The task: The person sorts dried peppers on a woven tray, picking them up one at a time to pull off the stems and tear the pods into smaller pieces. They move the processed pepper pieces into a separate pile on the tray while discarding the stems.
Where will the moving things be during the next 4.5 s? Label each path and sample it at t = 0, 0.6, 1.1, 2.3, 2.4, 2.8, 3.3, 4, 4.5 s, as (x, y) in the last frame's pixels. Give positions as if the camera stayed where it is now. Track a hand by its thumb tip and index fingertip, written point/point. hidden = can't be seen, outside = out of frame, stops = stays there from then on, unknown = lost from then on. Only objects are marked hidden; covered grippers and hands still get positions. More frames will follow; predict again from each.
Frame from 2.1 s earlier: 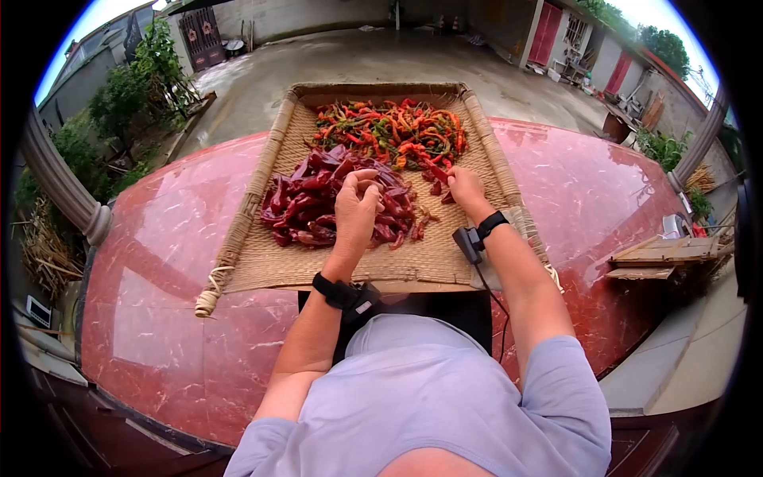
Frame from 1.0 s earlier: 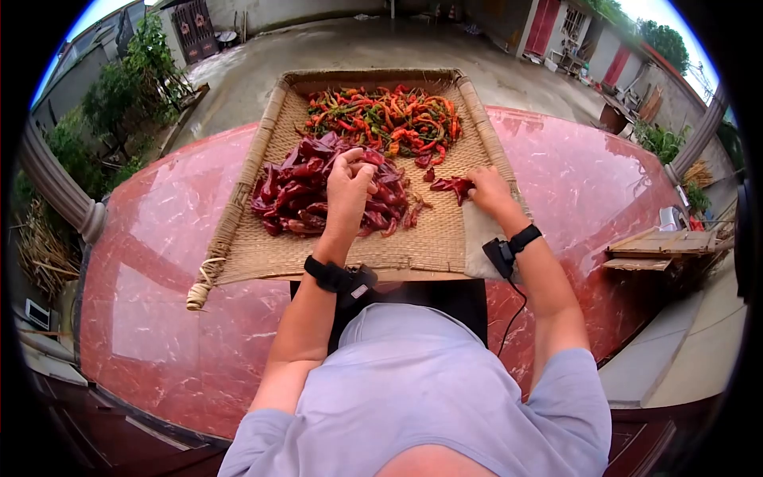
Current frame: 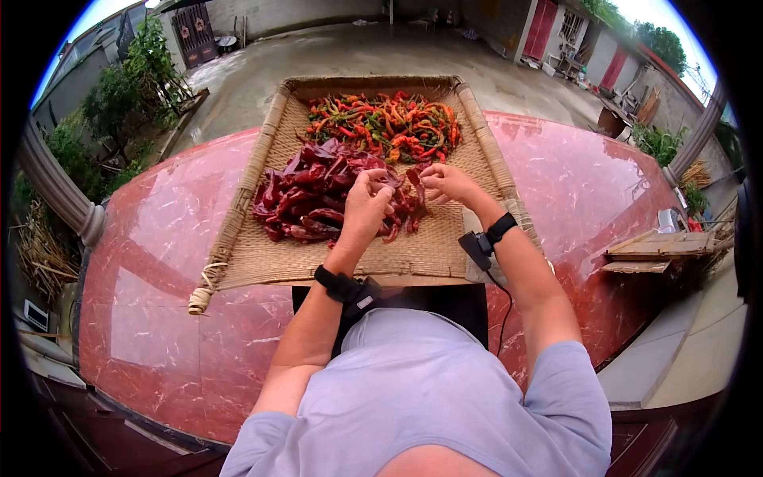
left hand: (390, 188)/(384, 174) (377, 189)/(376, 177) (388, 199)/(386, 189) (355, 172)/(379, 164) (357, 173)/(379, 166) (356, 179)/(379, 172) stops
right hand: (424, 182)/(423, 181) (425, 174)/(421, 171) (461, 177)/(456, 175) (447, 173)/(445, 172) (433, 177)/(430, 172) (423, 185)/(420, 178) (433, 174)/(433, 163) (450, 171)/(451, 161) (413, 222)/(411, 196)

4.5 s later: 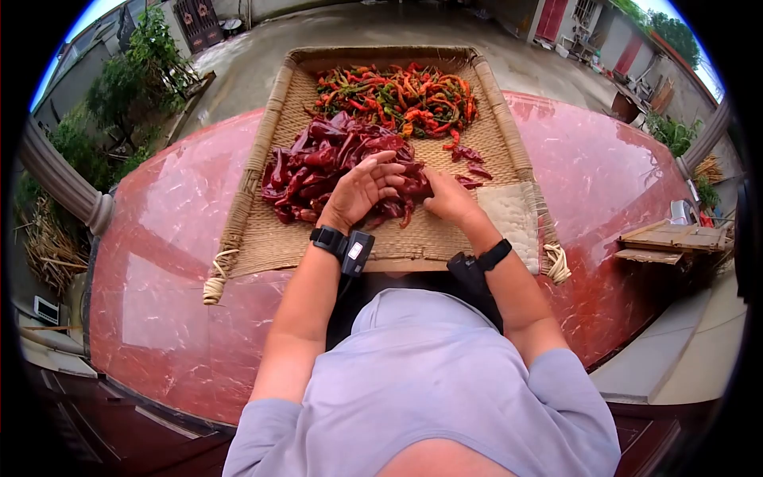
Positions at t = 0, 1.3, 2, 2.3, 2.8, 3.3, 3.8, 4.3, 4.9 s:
slender dried red pepper: hidden (440, 161) (479, 168) hidden hidden hidden hidden hidden hidden
small dried red pepper: hidden hidden hidden hidden hidden hidden (409, 197) (421, 176) hidden
left hand: (372, 159)/(394, 153) (392, 174)/(397, 174) (394, 171)/(400, 175) (389, 167)/(400, 166) (392, 171)/(400, 169) (393, 172)/(400, 169) (388, 171)/(397, 165) (385, 166)/(394, 172) (390, 168)/(392, 172)
right hand: (428, 200)/(426, 173) (449, 165)/(448, 159) (407, 183)/(402, 177) (438, 148)/(433, 149) (433, 172)/(446, 156) (471, 167)/(474, 153) (415, 208)/(420, 198) (425, 190)/(428, 182) (410, 173)/(410, 162)

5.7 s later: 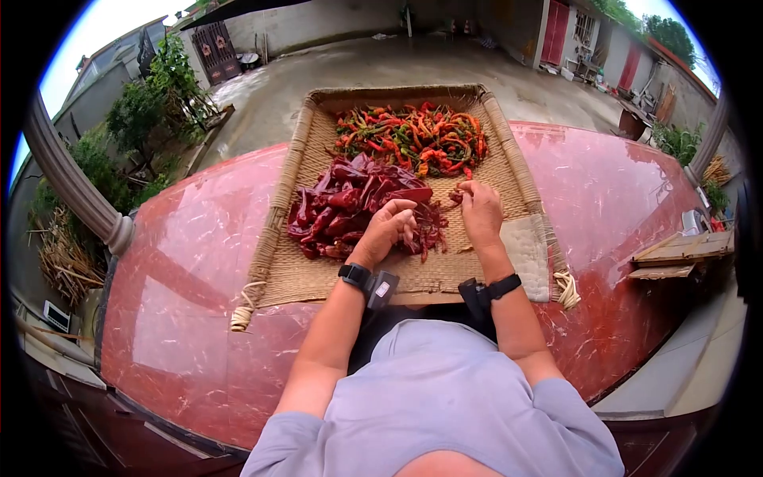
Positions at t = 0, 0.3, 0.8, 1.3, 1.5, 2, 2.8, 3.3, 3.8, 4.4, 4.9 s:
flat dried red pepper: (411, 194) (402, 196) (427, 203) (453, 196) (474, 193) (474, 206) hidden hidden hidden hidden hidden
broad dark red dried pepper: hidden hidden hidden hidden hidden (399, 202) (466, 194) (448, 207) hidden hidden hidden
curved dark red dried pepper: hidden hidden hidden hidden hidden hidden hidden (377, 200) (420, 188) (453, 188) hidden
left hand: (409, 210)/(413, 207) (407, 210)/(407, 214) (410, 208)/(414, 211) (407, 208)/(410, 213) (408, 208)/(410, 215) (402, 207)/(402, 226) (406, 206)/(411, 215) (410, 215)/(415, 212) (408, 208)/(409, 205) (399, 197)/(406, 193) (417, 203)/(421, 191)
right hand: (465, 196)/(463, 186) (420, 206)/(410, 188) (426, 205)/(426, 200) (473, 186)/(469, 190) (491, 194)/(493, 192) (411, 209)/(415, 201) (475, 191)/(478, 187) (386, 200)/(377, 186) (415, 192)/(419, 186) (457, 192)/(464, 188) (463, 192)/(461, 184)

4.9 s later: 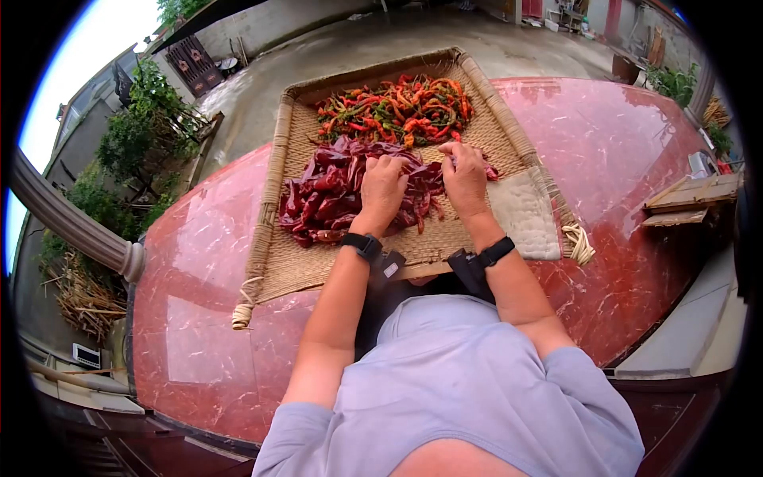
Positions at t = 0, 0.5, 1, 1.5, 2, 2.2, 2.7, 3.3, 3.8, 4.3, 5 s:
dark red dried pepper: hidden (431, 166) (433, 153) (459, 159) hidden hidden hidden hidden hidden hidden hidden
dark red dried pepper: hidden hidden hidden hidden (421, 172) (428, 162) (462, 162) hidden hidden hidden hidden
long dark red dried pepper: hidden hidden hidden hidden hidden hidden hidden (417, 153) (461, 156) hidden hidden
pointed dark red dried pepper: hidden hidden hidden hidden hidden hidden hidden (396, 138) (395, 138) (425, 142) (460, 154)
left hand: (403, 176)/(405, 162) (425, 172)/(424, 160) (398, 146)/(405, 150) (402, 169)/(410, 162) (422, 186)/(418, 177) (416, 179)/(412, 167) (400, 176)/(405, 171) (415, 156)/(415, 152) (412, 162)/(409, 148) (416, 153)/(415, 143) (394, 209)/(399, 193)
right hand: (448, 157)/(445, 149) (443, 161)/(446, 148) (448, 150)/(448, 150) (465, 156)/(466, 148) (429, 159)/(426, 156) (450, 148)/(445, 153) (483, 147)/(486, 142) (433, 160)/(426, 159) (482, 149)/(494, 143) (450, 149)/(459, 135) (465, 160)/(469, 145)

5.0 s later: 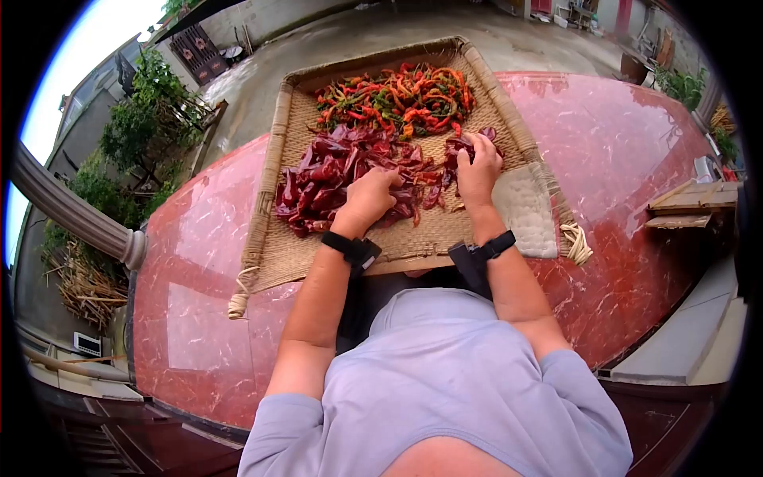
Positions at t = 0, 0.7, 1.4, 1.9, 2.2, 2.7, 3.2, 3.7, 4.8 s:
large dark red dried pepper: hidden hidden (392, 167) (443, 131) (463, 147) hidden hidden hidden hidden
small dried red pepper: hidden hidden hidden hidden hidden (418, 156) (471, 137) hidden hidden
dark red dried pepper: hidden hidden hidden hidden hidden hidden hidden (413, 165) (462, 138)
left hand: (390, 199)/(396, 183) (399, 169)/(399, 157) (386, 164)/(386, 158) (414, 166)/(412, 160) (435, 206)/(437, 199) (410, 155)/(411, 151) (384, 182)/(393, 173) (403, 169)/(398, 158) (396, 165)/(394, 156)
right hand: (464, 151)/(468, 136) (449, 141)/(445, 137) (451, 139)/(450, 131) (458, 136)/(453, 137) (483, 139)/(496, 136) (425, 156)/(420, 156) (469, 139)/(479, 133) (423, 157)/(422, 158) (422, 154)/(418, 154)

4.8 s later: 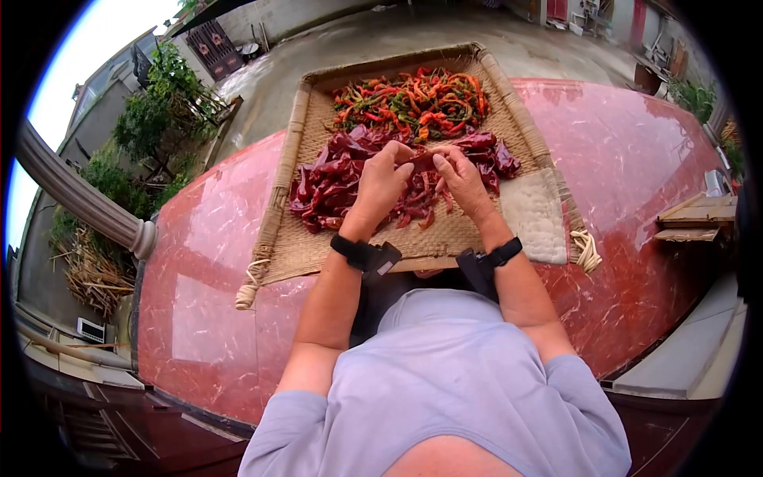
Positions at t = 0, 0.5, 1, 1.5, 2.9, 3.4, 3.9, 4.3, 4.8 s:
long dark red dried pepper: (422, 156) (473, 137) hidden hidden hidden hidden hidden hidden hidden
long flat dried red pepper: hidden hidden hidden (424, 159) (460, 137) (479, 139) (479, 139) hidden hidden
small dark red dried pepper: hidden hidden hidden hidden hidden hidden (438, 151) (463, 140) (472, 147)
left hand: (410, 166)/(409, 157) (403, 178)/(392, 155) (403, 184)/(397, 173) (398, 164)/(396, 155) (409, 166)/(413, 162) (414, 188)/(415, 178) (429, 161)/(424, 164) (412, 173)/(417, 163) (414, 167)/(411, 162)
right hand: (437, 156)/(432, 156) (483, 138)/(488, 134) (464, 149)/(466, 138) (446, 154)/(445, 148) (472, 142)/(472, 137) (490, 144)/(500, 133) (437, 160)/(432, 152) (466, 144)/(461, 141) (492, 142)/(494, 135)

